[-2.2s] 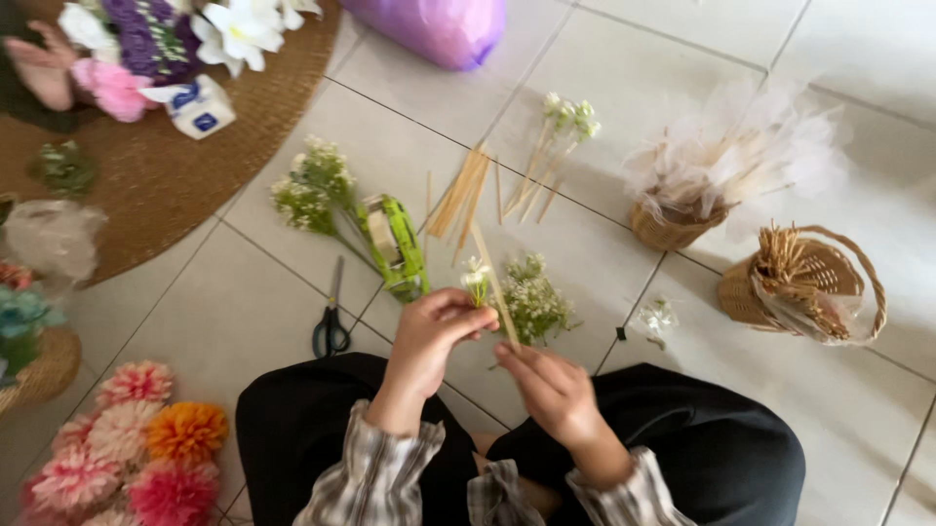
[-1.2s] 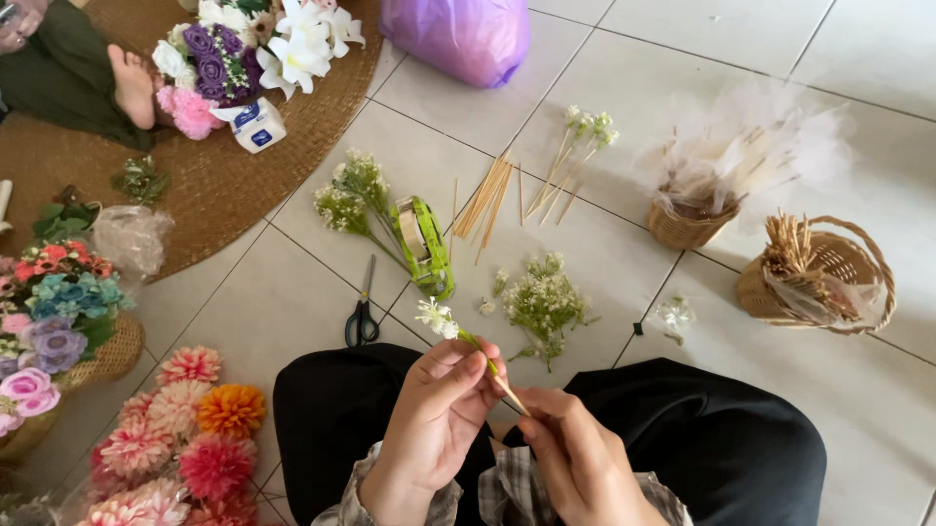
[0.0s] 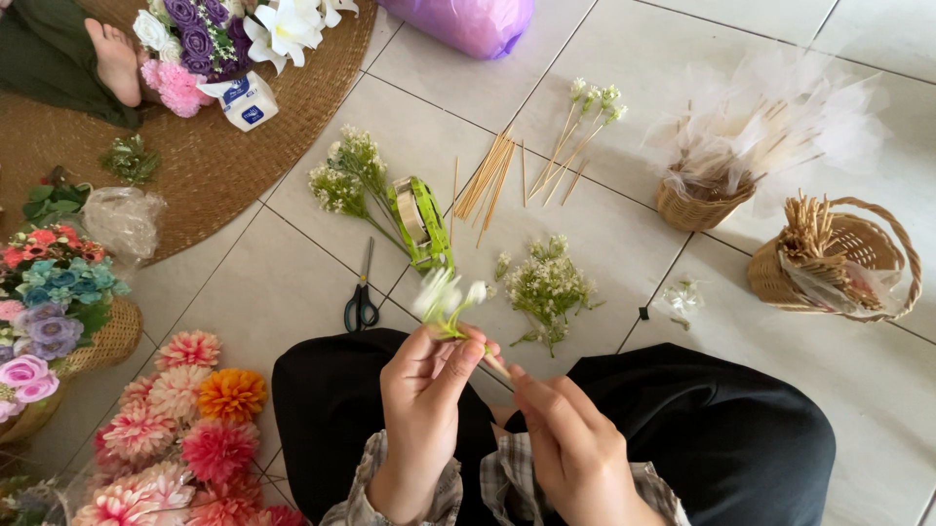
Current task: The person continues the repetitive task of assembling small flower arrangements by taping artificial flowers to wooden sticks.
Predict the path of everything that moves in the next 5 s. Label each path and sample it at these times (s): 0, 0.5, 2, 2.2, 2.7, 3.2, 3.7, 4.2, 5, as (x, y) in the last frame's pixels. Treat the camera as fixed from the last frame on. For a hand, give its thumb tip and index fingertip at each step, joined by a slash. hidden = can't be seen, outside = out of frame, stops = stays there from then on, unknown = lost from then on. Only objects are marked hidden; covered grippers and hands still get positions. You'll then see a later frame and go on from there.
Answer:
small white artificial flower sprig: (446, 304) (449, 304) (456, 289) (450, 293) (453, 292) (455, 294) (454, 298) (446, 308) (472, 332)
thin wooden stick: (512, 380) (519, 383) (519, 365) (520, 368) (526, 362) (524, 370) (528, 367) (527, 361) (531, 358)
left hand: (476, 345)/(478, 342) (473, 340)/(482, 345) (486, 332)/(491, 332) (484, 333)/(488, 332) (482, 327)/(492, 327) (485, 329)/(492, 328) (485, 332)/(491, 334) (487, 337)/(491, 337) (482, 341)/(494, 335)
right hand: (528, 404)/(516, 382) (528, 406)/(516, 376) (535, 386)/(517, 358) (529, 383)/(511, 363) (529, 374)/(516, 365) (532, 381)/(519, 372) (535, 377)/(522, 361) (536, 376)/(533, 354) (545, 376)/(531, 347)

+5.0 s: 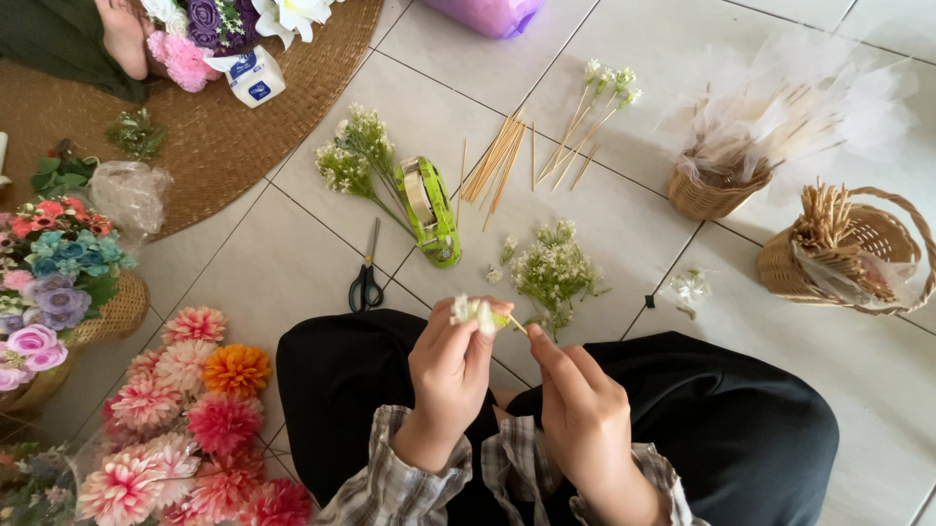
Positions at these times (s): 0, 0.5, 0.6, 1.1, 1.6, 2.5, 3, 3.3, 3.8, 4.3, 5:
small white artificial flower sprig: (477, 314) (464, 269) (452, 264) (416, 251) (380, 247) (364, 257) (390, 256) (386, 251) (385, 257) (386, 250) (360, 246)
thin wooden stick: (535, 342) (516, 337) (509, 333) (445, 307) (412, 295) (401, 304) (419, 301) (415, 302) (415, 304) (412, 303) (376, 323)
left hand: (487, 323)/(499, 318) (485, 306)/(490, 309) (468, 301)/(477, 296) (424, 290)/(425, 279) (386, 281)/(388, 267) (374, 282)/(376, 277) (401, 289)/(399, 278) (394, 285)/(392, 274) (398, 288)/(391, 277) (400, 291)/(394, 272) (377, 285)/(370, 266)
right hand: (548, 361)/(535, 331) (521, 349)/(516, 335) (510, 344)/(508, 324) (456, 316)/(457, 304) (428, 307)/(430, 297) (417, 315)/(416, 310) (428, 310)/(432, 301) (428, 311)/(430, 301) (429, 312)/(428, 301) (422, 309)/(425, 303) (416, 289)/(427, 282)

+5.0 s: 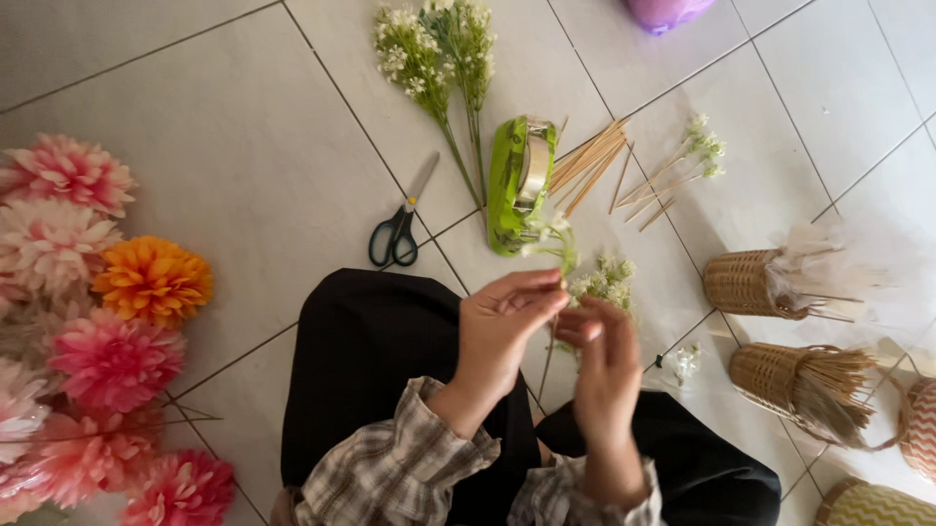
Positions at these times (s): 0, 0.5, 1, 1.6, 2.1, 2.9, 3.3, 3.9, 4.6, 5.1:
small white artificial flower sprig: (554, 241) (492, 209) (498, 206) (506, 212) (532, 223) (575, 264) (578, 268) (574, 264) (584, 264) (595, 256)
thin wooden stick: (548, 354) (515, 311) (522, 322) (527, 326) (535, 328) hidden hidden hidden hidden hidden
small piece of clear tape: hidden hidden hidden hidden (577, 268) (571, 311) (565, 300) (567, 303) (568, 305) (574, 307)
left hand: (566, 305)/(558, 273) (513, 265)/(500, 241) (518, 266)/(505, 242) (521, 269)/(512, 244) (546, 283)/(531, 252) (570, 312)/(561, 287) (569, 314)/(558, 289) (572, 312)/(544, 293) (574, 311)/(551, 296) (582, 314)/(569, 286)
right hand: (587, 320)/(580, 306) (530, 218)/(530, 229) (530, 244)/(532, 252) (524, 246)/(530, 253) (585, 273)/(588, 258) (582, 305)/(589, 231) (580, 305)/(604, 250) (570, 302)/(577, 300) (569, 302)/(586, 298) (575, 294)/(592, 294)

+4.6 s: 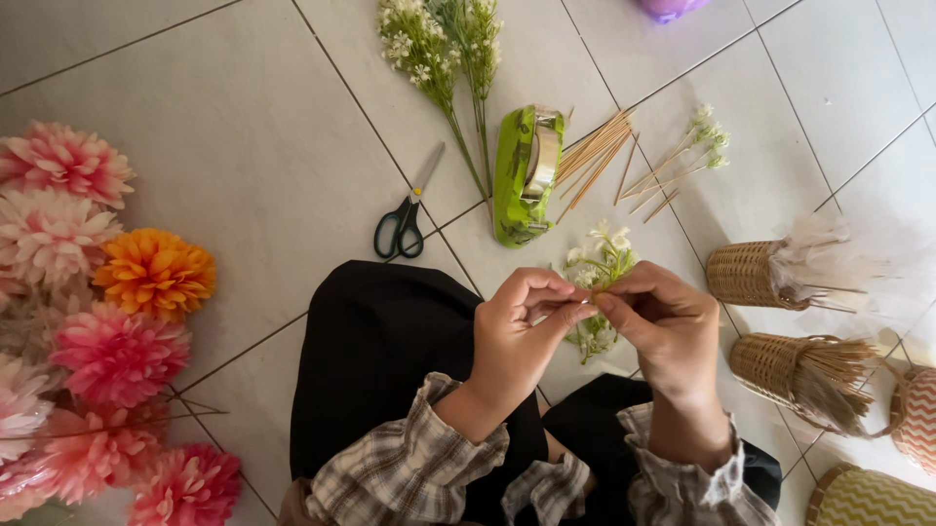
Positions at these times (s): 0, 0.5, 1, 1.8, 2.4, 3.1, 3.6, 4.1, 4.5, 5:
small white artificial flower sprig: (603, 259) (613, 250) (622, 256) (639, 268) (606, 266) (622, 274) (616, 273) (633, 285) (637, 284) (641, 281)
thin wooden stick: hidden hidden hidden hidden hidden (568, 329) (559, 339) (561, 350) (564, 348) (578, 343)
small piece of clear tape: (586, 300) (592, 301) (597, 303) (598, 310) (597, 309) (596, 307) (595, 307) (604, 325) stops
left hand: (593, 306)/(569, 291) (601, 309)/(587, 280) (590, 305)/(588, 286) (585, 305)/(593, 295) (593, 317)/(591, 303) (597, 318)/(595, 301) (596, 317)/(587, 298) (601, 334)/(596, 312) (601, 330)/(605, 312) (608, 343)/(605, 311)
right hand: (587, 297)/(604, 293) (592, 288)/(609, 288) (598, 286)/(610, 288) (589, 302)/(602, 293) (594, 305)/(603, 298) (601, 313)/(613, 309) (594, 312)/(605, 308) (603, 323)/(614, 309) stops

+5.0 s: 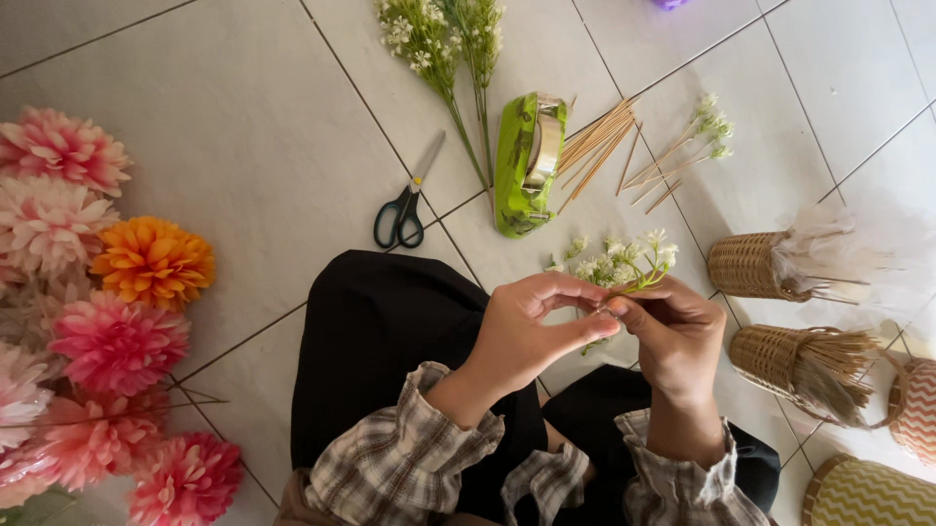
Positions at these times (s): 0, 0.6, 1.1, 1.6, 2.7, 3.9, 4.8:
small white artificial flower sprig: (642, 266) (634, 265) (631, 279) (637, 284) (879, 492) (853, 483) (857, 491)
left hand: (608, 328)/(605, 296) (598, 298)/(601, 287) (589, 304)/(599, 313) (601, 316)/(610, 320) outside outside/(781, 520) outside/(782, 519)
right hand: (601, 302)/(617, 295) (598, 294)/(611, 290) (589, 309)/(603, 298) (605, 330)/(622, 316) (806, 524)/(812, 517) outside/(801, 524) outside

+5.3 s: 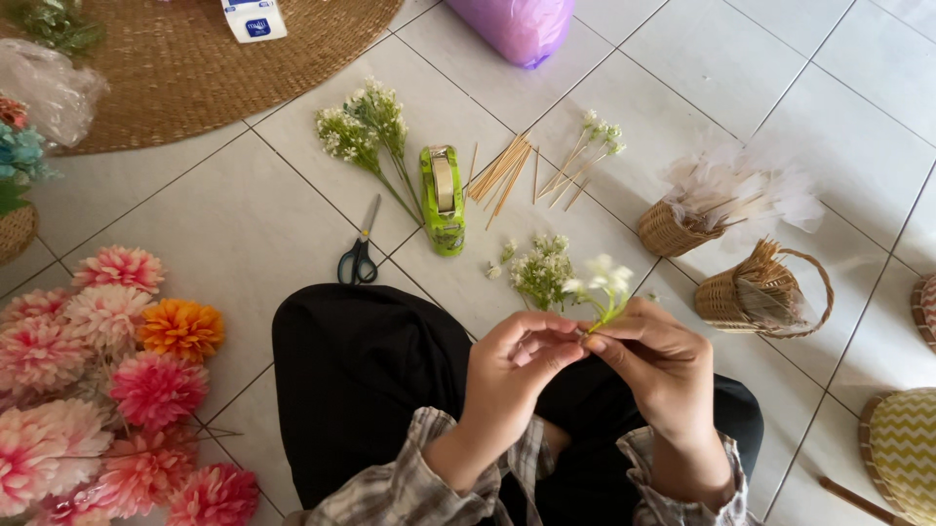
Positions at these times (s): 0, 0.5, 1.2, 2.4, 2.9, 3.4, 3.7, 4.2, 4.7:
small white artificial flower sprig: (603, 291) (591, 295) (620, 374) (562, 432) (598, 327) (596, 290) (619, 336) (626, 338) (616, 340)
thin wooden stick: hidden (551, 389) hidden (654, 347) (597, 374) (579, 382) (579, 382) (591, 370) (580, 383)
small piece of clear tape: hidden (580, 346) hidden (690, 353) (624, 379) (607, 387) (598, 385) (608, 374) hidden
left hand: (577, 353)/(571, 332) (572, 351)/(579, 334) (572, 349)/(575, 346) (559, 399)/(547, 416) (605, 339)/(585, 322) (577, 309)/(583, 294) (594, 332)/(580, 320) (596, 348)/(601, 343) (609, 356)/(606, 346)
right hand: (590, 343)/(588, 333) (585, 346)/(591, 335) (597, 345)/(603, 340) (695, 371)/(709, 358) (622, 386)/(637, 379) (609, 396)/(620, 386) (601, 392)/(613, 384) (610, 382)/(618, 372) (597, 392)/(605, 382)

